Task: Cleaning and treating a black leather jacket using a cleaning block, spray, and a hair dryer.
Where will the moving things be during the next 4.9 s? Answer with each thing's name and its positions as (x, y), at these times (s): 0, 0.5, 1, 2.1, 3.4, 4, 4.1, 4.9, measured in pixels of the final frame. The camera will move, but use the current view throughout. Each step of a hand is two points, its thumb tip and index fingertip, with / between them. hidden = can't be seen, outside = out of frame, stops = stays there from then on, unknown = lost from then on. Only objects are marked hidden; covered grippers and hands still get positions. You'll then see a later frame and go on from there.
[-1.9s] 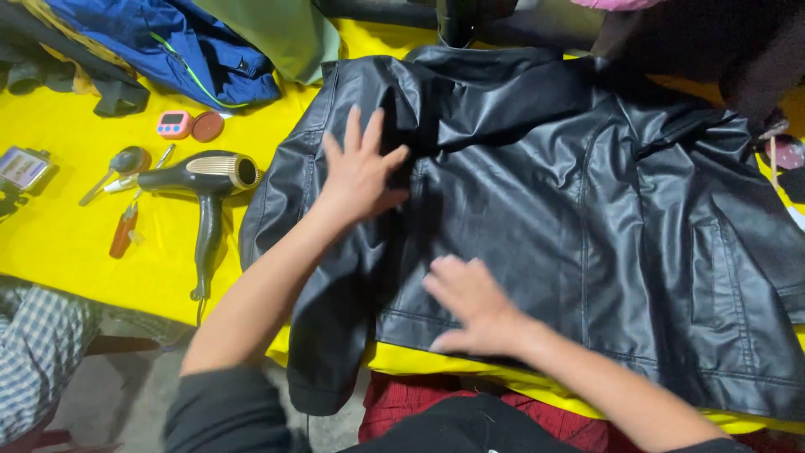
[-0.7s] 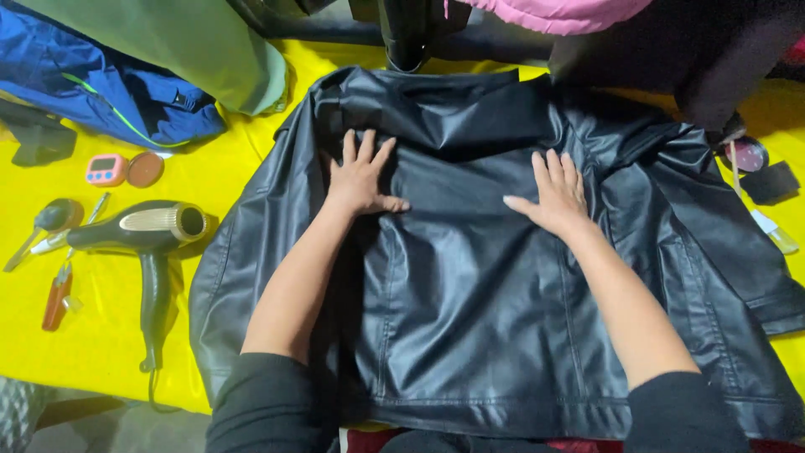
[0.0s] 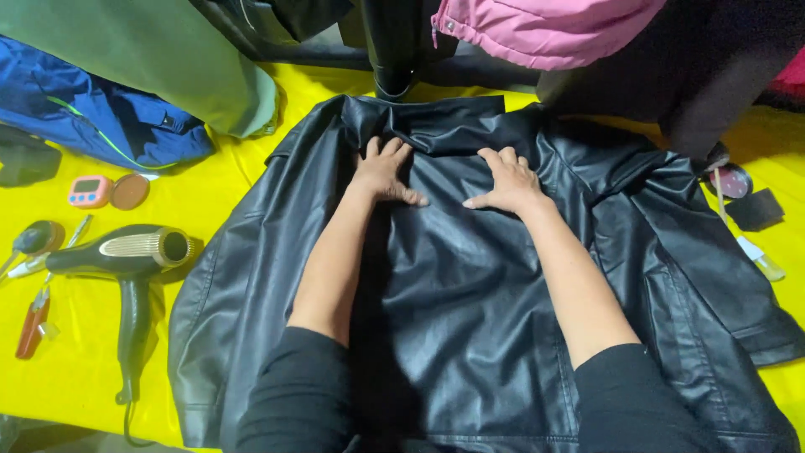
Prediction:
black leather jacket: (465, 271) (467, 281) (473, 286) (468, 285) (462, 276) stops
wooden-handled applicator with gray pad: (718, 186) (718, 186) (718, 186) (715, 178) (680, 191) (488, 288) (496, 258) (478, 261)
left hand: (420, 212)/(411, 146) (423, 207)/(413, 166) (445, 257)/(432, 208) (445, 294)/(427, 221) (370, 217)/(359, 193) (396, 239)/(387, 203) (397, 240)/(391, 204) (368, 219)/(373, 196)
right hand: (467, 209)/(482, 155) (488, 211)/(502, 184) (519, 282)/(531, 239) (695, 189)/(699, 180) (673, 215)/(659, 180) (467, 284)/(438, 276) (468, 259)/(443, 250) (444, 264)/(435, 255)

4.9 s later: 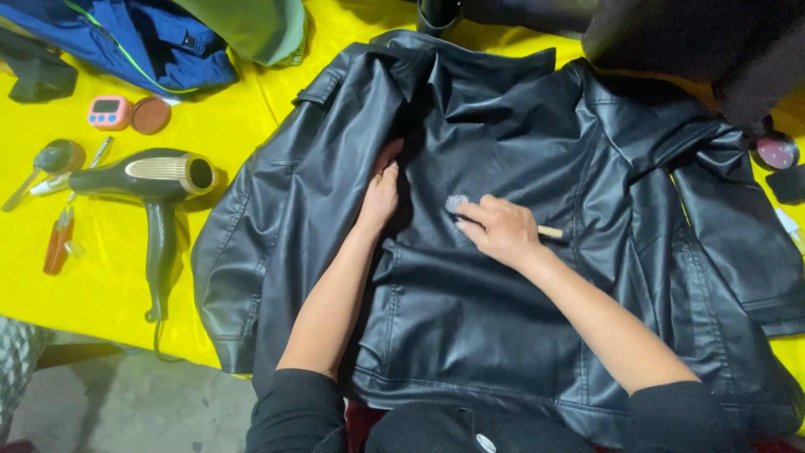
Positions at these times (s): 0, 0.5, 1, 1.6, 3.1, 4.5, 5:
wooden-handled applicator with gray pad: (501, 218) (492, 216) (538, 212) (553, 254) (622, 236) (552, 259) (610, 244)
left hand: (393, 165)/(399, 141) (394, 163)/(399, 141) (418, 175)/(421, 146) (435, 193)/(418, 152) (433, 194)/(416, 154) (506, 235)/(510, 223) (444, 224)/(435, 170)
right hand: (468, 217)/(459, 207) (460, 213)/(454, 196) (499, 214)/(496, 206) (515, 251)/(502, 234) (574, 236)/(565, 218) (524, 252)/(514, 220) (572, 232)/(563, 209)

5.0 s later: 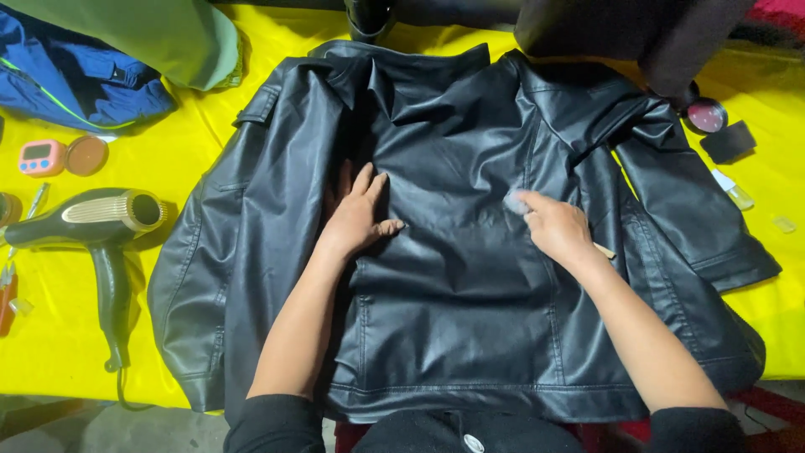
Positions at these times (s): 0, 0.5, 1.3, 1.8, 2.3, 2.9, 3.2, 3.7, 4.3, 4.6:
wooden-handled applicator with gray pad: (557, 226) (549, 228) (549, 151) (512, 181) (462, 193) (469, 161) (426, 181) (458, 211) (508, 200) (479, 237)
left hand: (401, 229)/(385, 176) (398, 235)/(368, 168) (396, 236)/(357, 164) (397, 235)/(358, 164) (401, 236)/(361, 164) (398, 236)/(360, 164) (398, 236)/(361, 164) (402, 243)/(374, 168) (402, 222)/(372, 165) (392, 198)/(373, 161)
right hand: (526, 219)/(515, 198) (522, 229)/(506, 212) (526, 144)/(522, 126) (488, 169)/(475, 153) (445, 188)/(423, 175) (450, 153)/(432, 137) (415, 178)/(387, 164) (442, 208)/(416, 199) (487, 198)/(466, 183) (460, 237)/(435, 223)

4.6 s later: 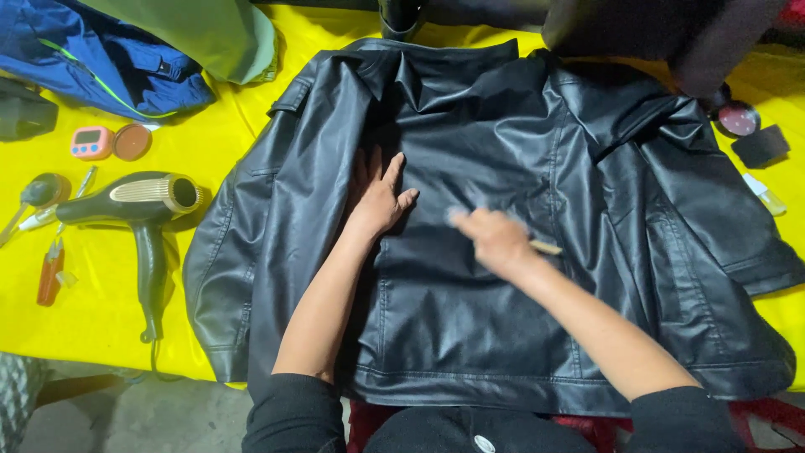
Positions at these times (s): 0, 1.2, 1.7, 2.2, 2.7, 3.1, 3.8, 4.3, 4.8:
wooden-handled applicator with gray pad: (502, 233) (461, 230) (464, 225) (517, 216) (550, 222) (587, 211) (653, 221) (751, 212) (743, 212)
left hand: (417, 191)/(399, 154) (405, 184)/(411, 163) (406, 185)/(410, 162) (404, 182)/(410, 159) (401, 184)/(409, 161) (403, 185)/(410, 161) (405, 186)/(412, 161) stops
right hand: (483, 232)/(458, 217) (438, 232)/(418, 217) (432, 223)/(415, 205) (487, 211)/(477, 191) (518, 214)/(504, 194) (551, 202)/(540, 183) (621, 217)/(609, 190) (721, 203)/(721, 181) (714, 201)/(706, 184)

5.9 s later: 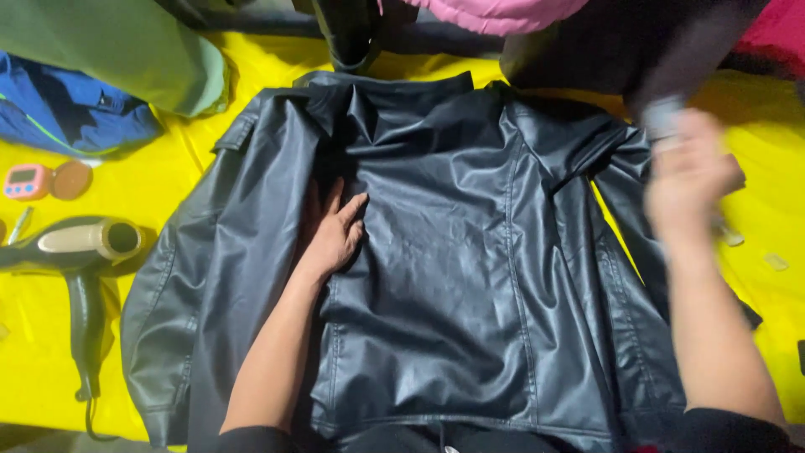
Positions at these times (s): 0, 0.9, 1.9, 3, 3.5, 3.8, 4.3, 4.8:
wooden-handled applicator with gray pad: (686, 151) (556, 271) (500, 295) (425, 233) (444, 210) (402, 226) (526, 181) (548, 186)
left hand: (360, 226)/(364, 196) (357, 224)/(364, 195) (358, 224)/(362, 191) (353, 216)/(357, 186) (357, 219)/(356, 184) (353, 223)/(351, 181) (348, 229)/(341, 174) (354, 225)/(348, 182)
right hand: (667, 148)/(667, 125) (517, 270)/(498, 258) (466, 294)/(446, 281) (393, 239)/(377, 224) (414, 203)/(403, 183) (376, 215)/(358, 200) (498, 168)/(483, 155) (526, 177)/(501, 163)

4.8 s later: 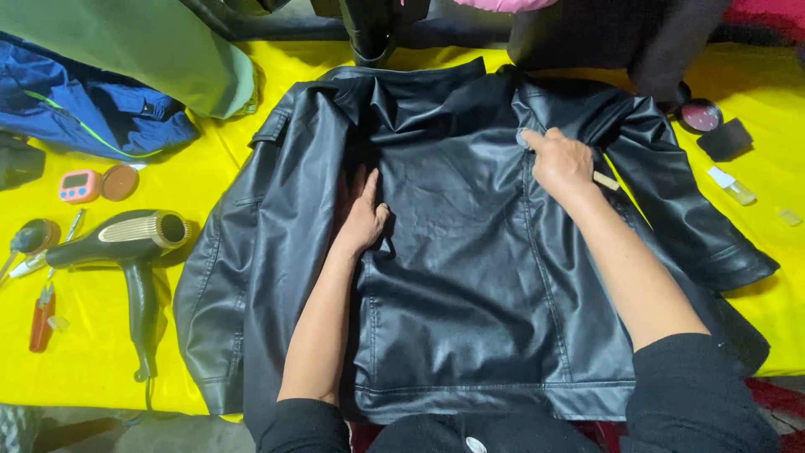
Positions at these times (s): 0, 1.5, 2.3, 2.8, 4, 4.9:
wooden-handled applicator with gray pad: (566, 160) (529, 273) (472, 240) (456, 236) (710, 106) hidden
right hand: (544, 152)/(519, 142) (495, 269)/(475, 254) (441, 237)/(426, 220) (426, 233)/(411, 219) (692, 129)/(687, 101) (652, 166)/(668, 149)

